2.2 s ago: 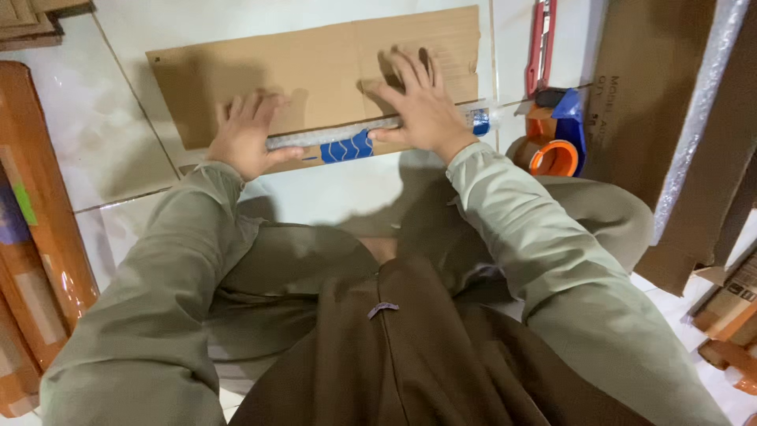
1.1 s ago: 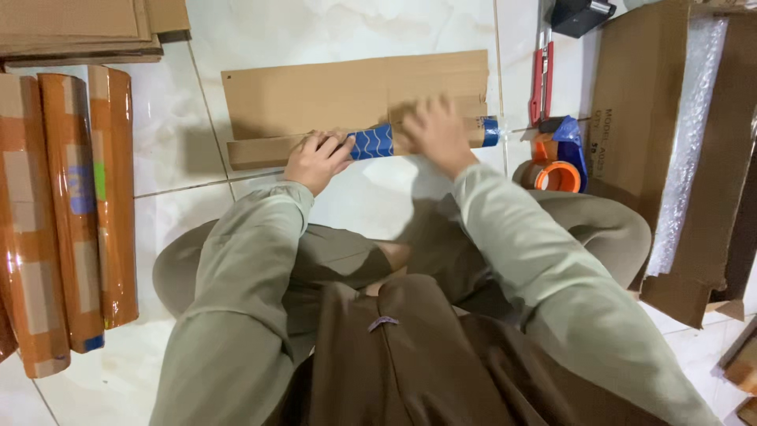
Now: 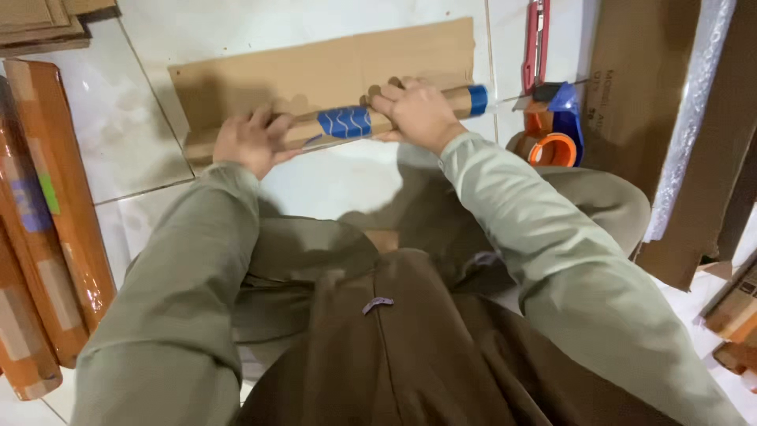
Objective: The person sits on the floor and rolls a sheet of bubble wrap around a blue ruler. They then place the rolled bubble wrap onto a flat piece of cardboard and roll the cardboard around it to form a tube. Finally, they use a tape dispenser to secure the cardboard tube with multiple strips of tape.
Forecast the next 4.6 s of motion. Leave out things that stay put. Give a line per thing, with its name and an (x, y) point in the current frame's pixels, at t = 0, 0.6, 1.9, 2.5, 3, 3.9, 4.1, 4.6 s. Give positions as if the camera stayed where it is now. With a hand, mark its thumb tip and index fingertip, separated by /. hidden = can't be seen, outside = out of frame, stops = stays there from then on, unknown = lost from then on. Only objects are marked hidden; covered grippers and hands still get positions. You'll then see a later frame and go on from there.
brown cardboard wrap with blue print: (334, 109) (332, 111) (330, 111) (325, 97) (326, 103) (332, 124) (330, 122) (328, 112)
left hand: (299, 151)/(289, 120) (297, 155)/(293, 121) (297, 152)/(288, 122) (282, 103)/(274, 62) (310, 137)/(285, 100) (309, 154)/(290, 123) (309, 149)/(289, 116) (300, 130)/(287, 90)
right hand: (378, 143)/(374, 100) (373, 142)/(366, 99) (373, 134)/(384, 102) (362, 87)/(352, 27) (361, 90)/(362, 32) (366, 145)/(371, 103) (365, 141)/(370, 98) (360, 123)/(355, 63)

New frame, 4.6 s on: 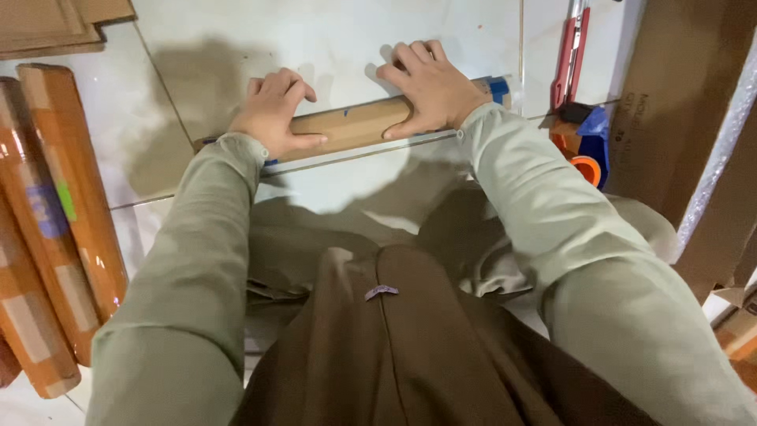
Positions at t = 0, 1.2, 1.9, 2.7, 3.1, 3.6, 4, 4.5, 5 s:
brown cardboard wrap with blue print: (351, 127) (359, 174) (370, 155) (359, 156) (359, 170) (360, 207) (362, 162) (363, 179) (364, 189)
blue and orange tape dispenser: (582, 144) (582, 144) (582, 144) (446, 176) (368, 147) (381, 197) (389, 223) (380, 178) (380, 188)
left hand: (322, 143)/(310, 101) (361, 187)/(355, 155) (368, 174)/(361, 152) (362, 172)/(353, 162) (352, 177)/(342, 180) (343, 193)/(346, 191) (345, 179)/(353, 156) (353, 184)/(344, 180) (344, 180)/(354, 175)
right hand: (386, 141)/(383, 77) (383, 197)/(400, 166) (441, 144)/(427, 139) (435, 184)/(476, 129) (357, 165)/(364, 119) (376, 221)/(376, 170) (382, 248)/(388, 197) (364, 195)/(383, 149) (377, 218)/(375, 163)

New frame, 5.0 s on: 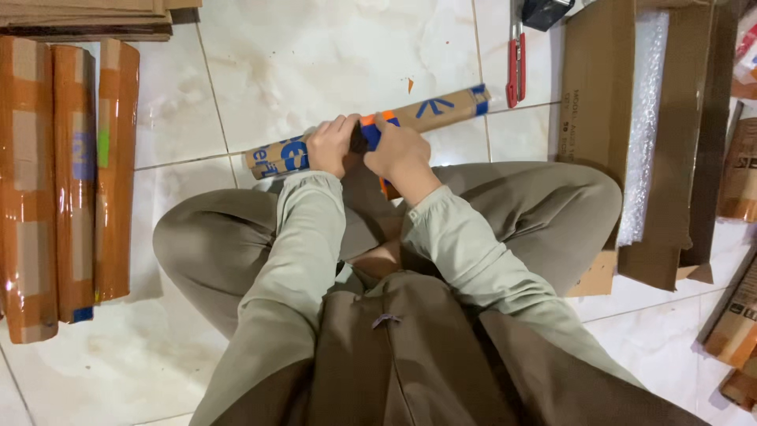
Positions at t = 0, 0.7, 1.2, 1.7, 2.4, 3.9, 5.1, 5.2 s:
blue and orange tape dispenser: (378, 138) (403, 101) (376, 129) (382, 136) (383, 138) (394, 161) stops
left hand: (352, 120)/(360, 119) (346, 122)/(353, 98) (352, 118)/(366, 84) (353, 144)/(375, 93) (353, 145)/(370, 116) (364, 145)/(369, 109) (369, 155)/(369, 122) (368, 155)/(372, 120)
right hand: (376, 159)/(376, 123) (385, 115)/(411, 68) (368, 136)/(374, 114) (375, 167)/(383, 120) (376, 170)/(383, 120) (389, 185)/(389, 152) (384, 191)/(389, 156) (382, 191)/(388, 156)

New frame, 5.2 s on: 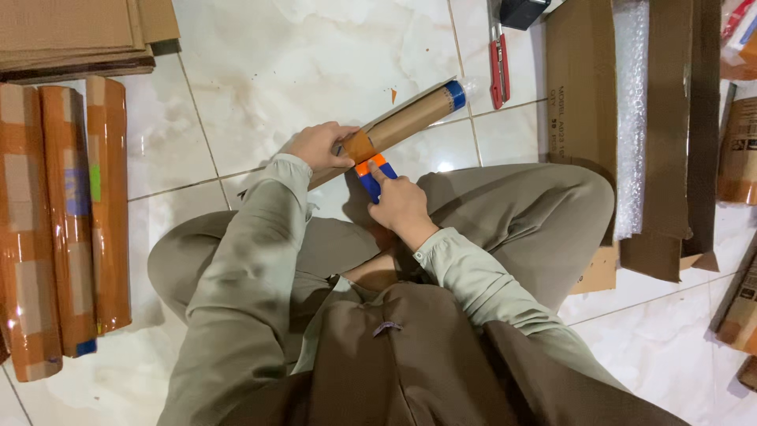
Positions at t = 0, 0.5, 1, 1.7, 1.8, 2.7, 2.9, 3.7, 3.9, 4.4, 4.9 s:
brown cardboard wrap with blue print: (356, 148) (350, 136) (336, 120) (344, 136) (343, 132) (348, 140) (349, 129) (340, 138) (335, 129) (321, 111) (333, 125)
blue and orange tape dispenser: (376, 178) (368, 167) (348, 127) (359, 150) (355, 141) (366, 161) (359, 147) (367, 166) (355, 149) (328, 109) (360, 153)
left hand: (353, 169)/(355, 132) (340, 150)/(336, 129) (319, 157)/(318, 114) (337, 156)/(317, 120) (331, 148)/(312, 111) (343, 167)/(326, 140) (336, 154)/(321, 133) (339, 170)/(318, 142) (332, 153)/(308, 132) (296, 128)/(298, 112) (336, 145)/(316, 123)
right hand: (369, 203)/(373, 168) (365, 196)/(364, 151) (343, 154)/(342, 110) (353, 180)/(354, 133) (350, 171)/(350, 125) (364, 189)/(362, 146) (355, 174)/(352, 132) (369, 192)/(363, 151) (351, 176)/(350, 135) (331, 130)/(322, 83) (358, 176)/(355, 139)

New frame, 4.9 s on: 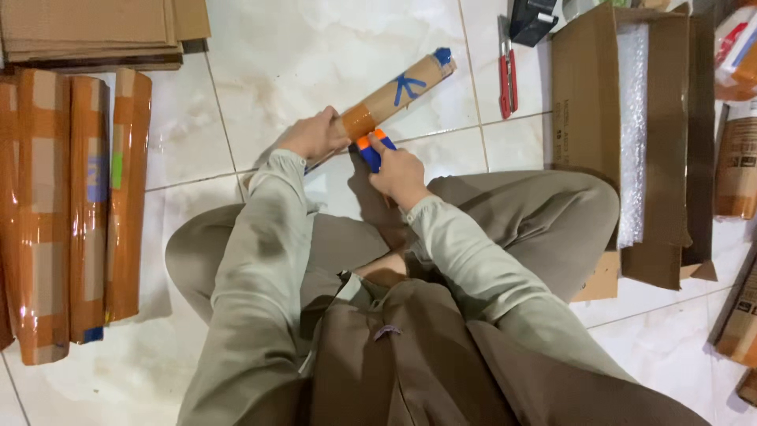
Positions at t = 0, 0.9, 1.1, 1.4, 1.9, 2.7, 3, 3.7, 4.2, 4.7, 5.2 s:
brown cardboard wrap with blue print: (351, 124) (329, 146) (326, 145) (323, 138) (321, 136) (314, 143) (303, 129) (305, 133) (297, 120) (293, 105) (292, 120)
blue and orange tape dispenser: (376, 153) (449, 100) (426, 112) (414, 99) (433, 144) (413, 118) (400, 94) (414, 135) (400, 114) (436, 144) (480, 139)
left hand: (353, 144)/(335, 122) (373, 143)/(382, 110) (376, 141)/(384, 108) (383, 117)/(387, 92) (396, 125)/(403, 81) (379, 100)/(371, 71) (372, 121)/(370, 86) (375, 127)/(365, 92) (367, 109)/(350, 91) (389, 78)/(377, 55) (332, 102)/(330, 100)
right hand: (373, 174)/(371, 139) (437, 115)/(451, 72) (426, 132)/(421, 96) (411, 117)/(410, 83) (431, 163)/(426, 132) (406, 143)/(412, 104) (391, 117)/(399, 76) (415, 154)/(411, 126) (395, 135)/(398, 104) (433, 141)/(429, 117) (467, 138)/(472, 99)

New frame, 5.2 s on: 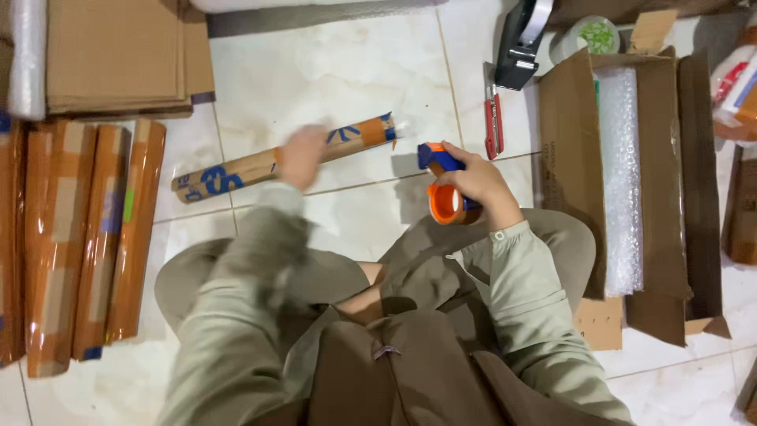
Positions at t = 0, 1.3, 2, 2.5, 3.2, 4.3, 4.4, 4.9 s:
brown cardboard wrap with blue print: (284, 160) (376, 121) (386, 141) (374, 126) (378, 133) (362, 108) (361, 104) (353, 118)
blue and orange tape dispenser: (447, 182) (326, 165) (351, 212) (325, 178) (349, 212) (309, 172) (326, 193) (332, 193)
left hand: (322, 144)/(321, 141) (309, 184)/(293, 142) (337, 205)/(332, 175) (301, 182)/(304, 175) (331, 209)/(312, 183) (302, 180)/(286, 151) (305, 176)/(285, 149) (298, 185)/(291, 175)
right hand: (432, 181)/(441, 144) (326, 180)/(321, 147) (350, 233)/(346, 196) (324, 201)/(321, 164) (355, 234)/(346, 203) (308, 194)/(305, 155) (323, 212)/(321, 177) (320, 211)/(317, 178)

